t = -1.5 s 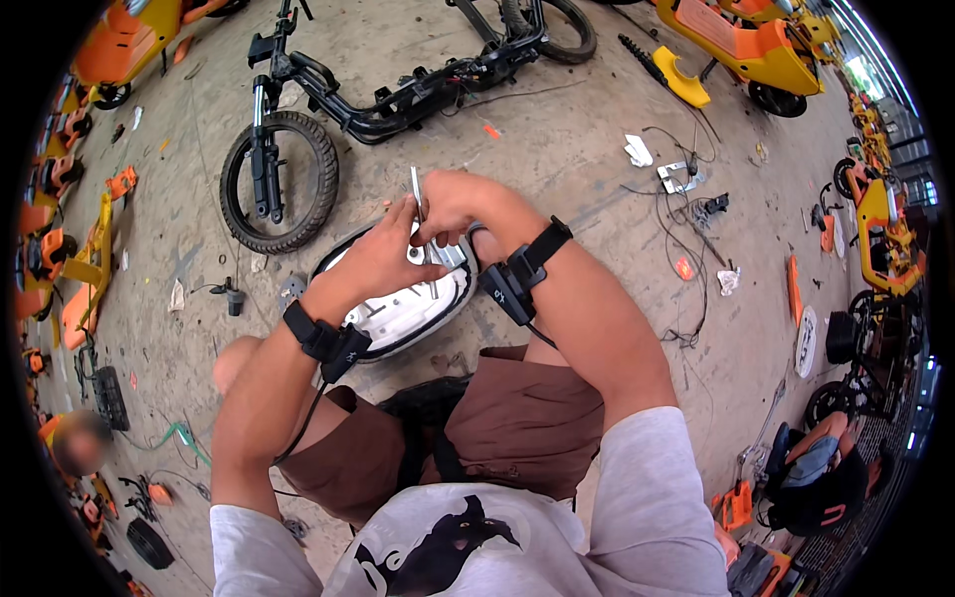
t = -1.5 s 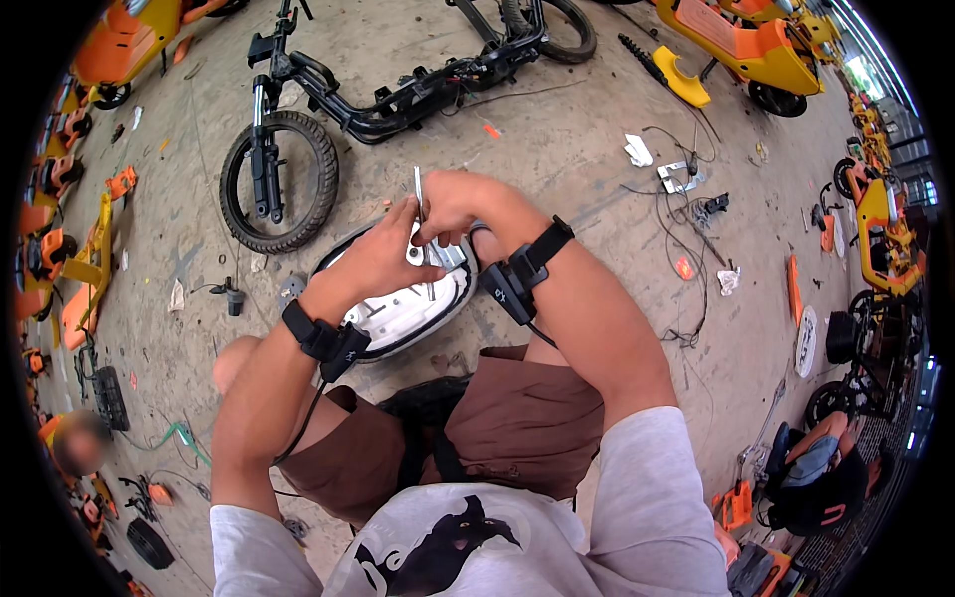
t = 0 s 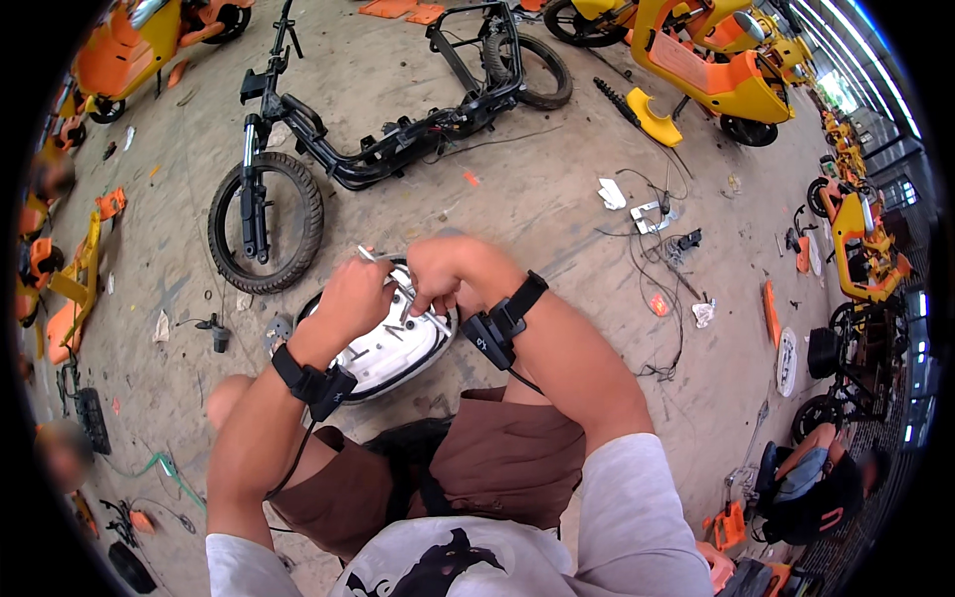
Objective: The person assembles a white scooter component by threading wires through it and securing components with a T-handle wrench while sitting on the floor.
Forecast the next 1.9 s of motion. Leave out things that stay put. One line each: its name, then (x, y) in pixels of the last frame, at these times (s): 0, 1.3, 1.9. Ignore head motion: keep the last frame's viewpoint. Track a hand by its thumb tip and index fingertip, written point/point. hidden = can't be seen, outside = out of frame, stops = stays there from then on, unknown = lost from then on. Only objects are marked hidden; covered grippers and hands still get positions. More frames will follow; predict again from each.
metal T-handle wrench: (394, 282) (416, 283) (400, 280)
left hand: (391, 287)/(386, 278) (405, 291)/(403, 292) (411, 301)/(395, 275)
right hand: (418, 315)/(432, 307) (447, 278)/(451, 266) (429, 314)/(430, 306)

